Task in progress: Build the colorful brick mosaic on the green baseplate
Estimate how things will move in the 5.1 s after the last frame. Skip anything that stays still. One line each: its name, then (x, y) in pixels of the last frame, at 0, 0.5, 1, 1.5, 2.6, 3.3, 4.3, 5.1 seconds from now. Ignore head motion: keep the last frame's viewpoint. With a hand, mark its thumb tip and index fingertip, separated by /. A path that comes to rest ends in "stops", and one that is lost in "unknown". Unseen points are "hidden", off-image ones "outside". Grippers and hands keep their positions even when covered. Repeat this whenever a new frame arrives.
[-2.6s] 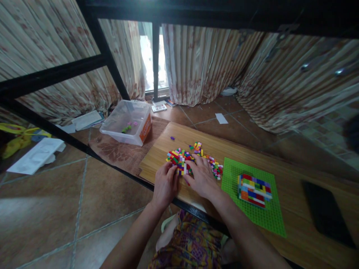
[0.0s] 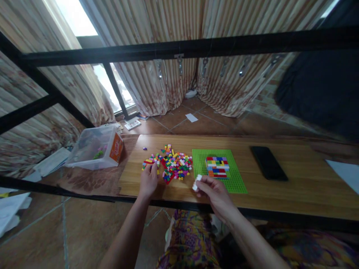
long white brick: (197, 183) (223, 184) (231, 175) (225, 169) (219, 174) (224, 170) (181, 181) (181, 180)
long red brick: hidden hidden hidden hidden hidden hidden (167, 180) (186, 177)
right hand: (196, 181)/(196, 187) (222, 183)/(222, 178) (234, 177)/(234, 175) (231, 171)/(228, 168) (228, 179)/(224, 177) (233, 170)/(230, 170) (189, 179)/(185, 181) (191, 179)/(186, 175)

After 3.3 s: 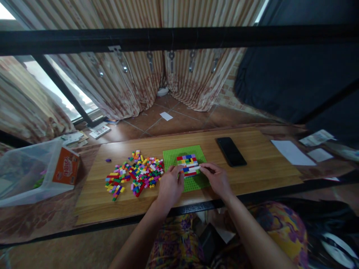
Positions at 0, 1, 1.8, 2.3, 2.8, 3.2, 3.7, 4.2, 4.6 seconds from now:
long white brick: (194, 169) (153, 190) stops
long red brick: hidden (136, 194) (152, 188) (193, 165) (192, 167) stops
left hand: (181, 174)/(185, 167) (138, 196)/(137, 197) (147, 192)/(150, 191) (183, 188)/(182, 175) (193, 183)/(188, 170) (193, 183)/(188, 168) (194, 184)/(187, 167) (191, 185)/(188, 166) (190, 186)/(187, 167)
right hand: (200, 168)/(199, 167) (160, 186)/(157, 190) (159, 188)/(153, 185) (201, 166)/(197, 167) (198, 166)/(196, 166) (198, 163)/(198, 163) (195, 163)/(195, 163) stops

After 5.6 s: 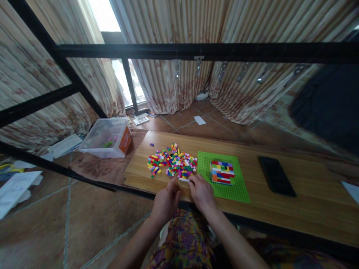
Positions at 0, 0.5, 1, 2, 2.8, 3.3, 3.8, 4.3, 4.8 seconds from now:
long white brick: (183, 179) (217, 180) (228, 174) stops
long red brick: hidden hidden hidden hidden hidden hidden hidden (184, 166) (218, 184)
left hand: (177, 192)/(177, 180) (183, 194)/(182, 180) (219, 193)/(217, 172) (218, 191)/(223, 171) (195, 178)/(194, 166) (168, 164)/(167, 161) (166, 161)/(167, 161) (186, 164)/(187, 161) (219, 183)/(220, 181)
right hand: (190, 181)/(187, 183) (225, 183)/(221, 183) (237, 177)/(232, 177) (233, 172)/(231, 173) (240, 177)/(236, 179) (239, 183)/(236, 182) (238, 184)/(235, 183) (226, 181)/(221, 182) (227, 186)/(220, 186)

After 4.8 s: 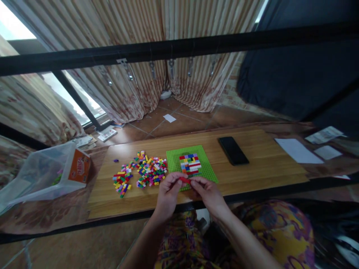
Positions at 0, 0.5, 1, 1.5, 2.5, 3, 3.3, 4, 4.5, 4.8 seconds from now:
long red brick: (185, 180) (195, 169) stops
yellow brick: hidden hidden hidden hidden hidden hidden hidden (174, 179) (194, 179) (186, 185)
left hand: (183, 180)/(185, 177) (190, 181)/(191, 171) (193, 182)/(193, 170) (192, 184)/(192, 168) (173, 183)/(170, 170) (148, 162)/(149, 162) (148, 164)/(149, 162) (175, 179)/(174, 175) (192, 183)/(192, 178) (185, 186)/(186, 184)
right hand: (191, 180)/(188, 181) (201, 168)/(199, 169) (200, 167)/(199, 168) (199, 166)/(201, 167) (205, 167)/(206, 169) (203, 168)/(204, 170) (204, 168)/(204, 170) (196, 179)/(193, 180) (199, 179)/(198, 180) (189, 186)/(187, 186)

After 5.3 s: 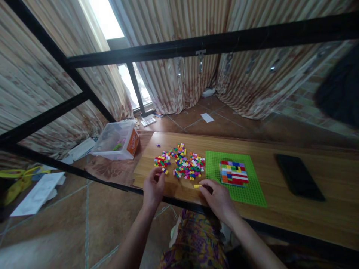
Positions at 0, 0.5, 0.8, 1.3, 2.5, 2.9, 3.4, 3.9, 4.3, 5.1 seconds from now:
yellow brick: (197, 186) (194, 179) (194, 178) (194, 178) (246, 182) (241, 181) (244, 181) (243, 180) (243, 180) (243, 183)
left hand: (166, 173)/(164, 170) (165, 177)/(162, 167) (167, 178)/(167, 169) (167, 178)/(166, 169) (179, 177)/(175, 171) (178, 177)/(174, 169) (230, 198)/(235, 184) (235, 194)/(242, 180) (235, 194)/(242, 180) (181, 187)/(183, 184)
right hand: (201, 186)/(198, 187) (199, 178)/(196, 175) (199, 182)/(195, 180) (197, 179)/(193, 178) (251, 185)/(248, 185) (247, 183)/(241, 181) (257, 182)/(252, 180) (247, 177)/(243, 178) (247, 177)/(243, 178) (268, 183)/(261, 184)

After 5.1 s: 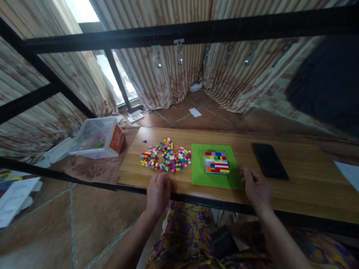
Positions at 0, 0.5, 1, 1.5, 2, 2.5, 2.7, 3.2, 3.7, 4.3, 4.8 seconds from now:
small blue-purple brick: hidden (162, 168) (162, 168) (157, 169) (154, 165) hidden hidden hidden hidden hidden hidden
small red brick: hidden hidden hidden hidden hidden hidden hidden hidden (145, 155) (145, 154) (141, 148)
left hand: (168, 180)/(169, 177) (165, 170)/(164, 165) (162, 170)/(163, 165) (159, 170)/(161, 168) (158, 165)/(158, 162) (162, 155)/(162, 153) (164, 156)/(165, 152) (162, 155)/(165, 152) (141, 156)/(142, 151) (145, 157)/(144, 157) (148, 154)/(146, 152)

